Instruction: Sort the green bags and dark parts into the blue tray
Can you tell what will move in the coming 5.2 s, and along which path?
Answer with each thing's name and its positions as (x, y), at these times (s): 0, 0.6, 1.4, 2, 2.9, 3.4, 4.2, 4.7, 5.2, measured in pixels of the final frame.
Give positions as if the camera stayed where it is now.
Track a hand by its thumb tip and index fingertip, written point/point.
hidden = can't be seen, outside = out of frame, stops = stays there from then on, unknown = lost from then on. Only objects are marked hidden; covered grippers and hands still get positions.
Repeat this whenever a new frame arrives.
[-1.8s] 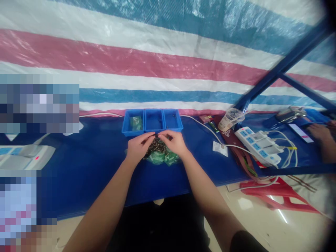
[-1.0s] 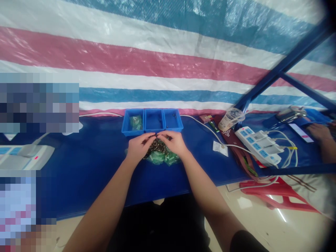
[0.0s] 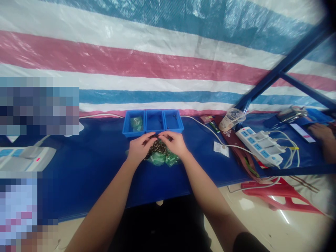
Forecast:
small dark metal part: (158, 135) (158, 136) (157, 135) (167, 129) hidden hidden hidden hidden hidden
left hand: (155, 139)/(154, 134) (154, 139)/(154, 136) (154, 139)/(153, 137) (149, 137)/(150, 135) (154, 139)/(154, 141) (156, 138)/(155, 139) (156, 139)/(155, 139) (152, 129)/(150, 129) (150, 131)/(149, 131)
right hand: (160, 137)/(159, 136) (160, 138)/(159, 137) (159, 139)/(157, 135) (167, 132)/(165, 129) (174, 133)/(173, 133) (173, 138)/(171, 136) (171, 137)/(169, 138) (175, 137)/(173, 138) (176, 144)/(173, 140)

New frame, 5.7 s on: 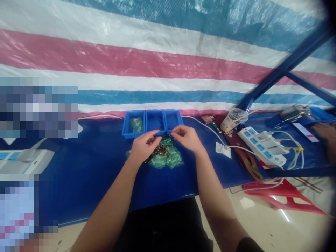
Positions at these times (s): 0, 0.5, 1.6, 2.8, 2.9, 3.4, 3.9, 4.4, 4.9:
small dark metal part: (172, 134) (162, 135) stops
right hand: (173, 135)/(173, 134) (165, 137)/(165, 135) stops

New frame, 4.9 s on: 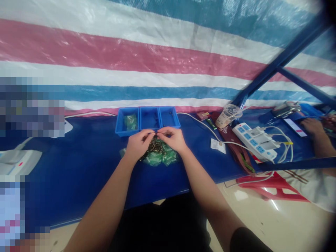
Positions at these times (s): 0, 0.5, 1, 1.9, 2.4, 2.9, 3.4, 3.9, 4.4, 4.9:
small dark metal part: (156, 132) (163, 129) hidden hidden hidden hidden hidden hidden hidden hidden
small dark metal part: hidden hidden (160, 142) (157, 134) stops
left hand: (153, 135)/(153, 133) (149, 131)/(147, 129) (144, 130)/(140, 124) (155, 136)/(155, 135) stops
right hand: (158, 135)/(158, 132) (165, 130)/(164, 128) (164, 145)/(159, 144) (159, 137)/(158, 134) stops

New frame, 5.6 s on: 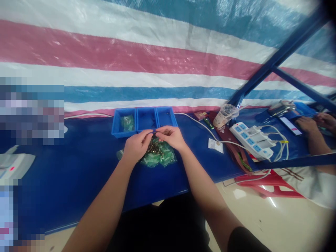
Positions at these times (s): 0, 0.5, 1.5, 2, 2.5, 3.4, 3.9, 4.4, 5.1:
small dark metal part: (154, 132) (168, 133) hidden hidden hidden hidden hidden hidden hidden
right hand: (157, 135)/(157, 131) (171, 135)/(168, 134) (161, 139)/(161, 137) (158, 137)/(157, 135) (157, 137)/(157, 134) stops

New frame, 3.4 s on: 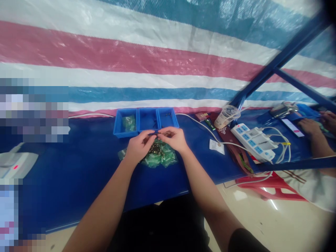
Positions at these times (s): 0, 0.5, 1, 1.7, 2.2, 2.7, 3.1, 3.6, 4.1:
small dark metal part: (156, 133) (156, 134) (157, 133) (156, 134) (166, 131) hidden hidden hidden hidden
small dark metal part: hidden hidden hidden hidden hidden hidden (164, 135) (158, 134) (157, 135)
left hand: (154, 138)/(154, 133) (153, 137)/(153, 134) (154, 138)/(153, 134) (153, 137)/(154, 137) (144, 130)/(143, 129) (143, 132)/(142, 131) (144, 132)/(144, 131) (155, 138)/(156, 134) (154, 139)/(155, 135)
right hand: (159, 137)/(159, 133) (157, 137)/(158, 134) (158, 137)/(158, 133) (158, 137)/(157, 133) (166, 133)/(165, 133) (167, 137)/(166, 134) (165, 136)/(165, 136) (160, 135)/(160, 136) (156, 137)/(157, 136)

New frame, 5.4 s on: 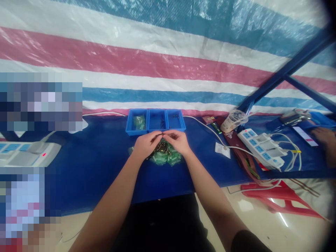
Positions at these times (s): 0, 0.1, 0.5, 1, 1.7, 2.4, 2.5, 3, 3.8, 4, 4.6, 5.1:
small dark metal part: (162, 134) (162, 134) (161, 136) (163, 135) (162, 135) (162, 136) (161, 135) (162, 133) (162, 133) (161, 133) (161, 134) (172, 127)
right hand: (164, 137)/(164, 134) (164, 137)/(164, 134) (163, 138)/(163, 136) (162, 139)/(162, 135) (163, 138)/(162, 133) (162, 138)/(162, 134) (162, 138)/(162, 134) (163, 136)/(164, 135) (163, 136)/(162, 132) (163, 137)/(162, 133) (162, 138)/(161, 133) (171, 129)/(172, 125)

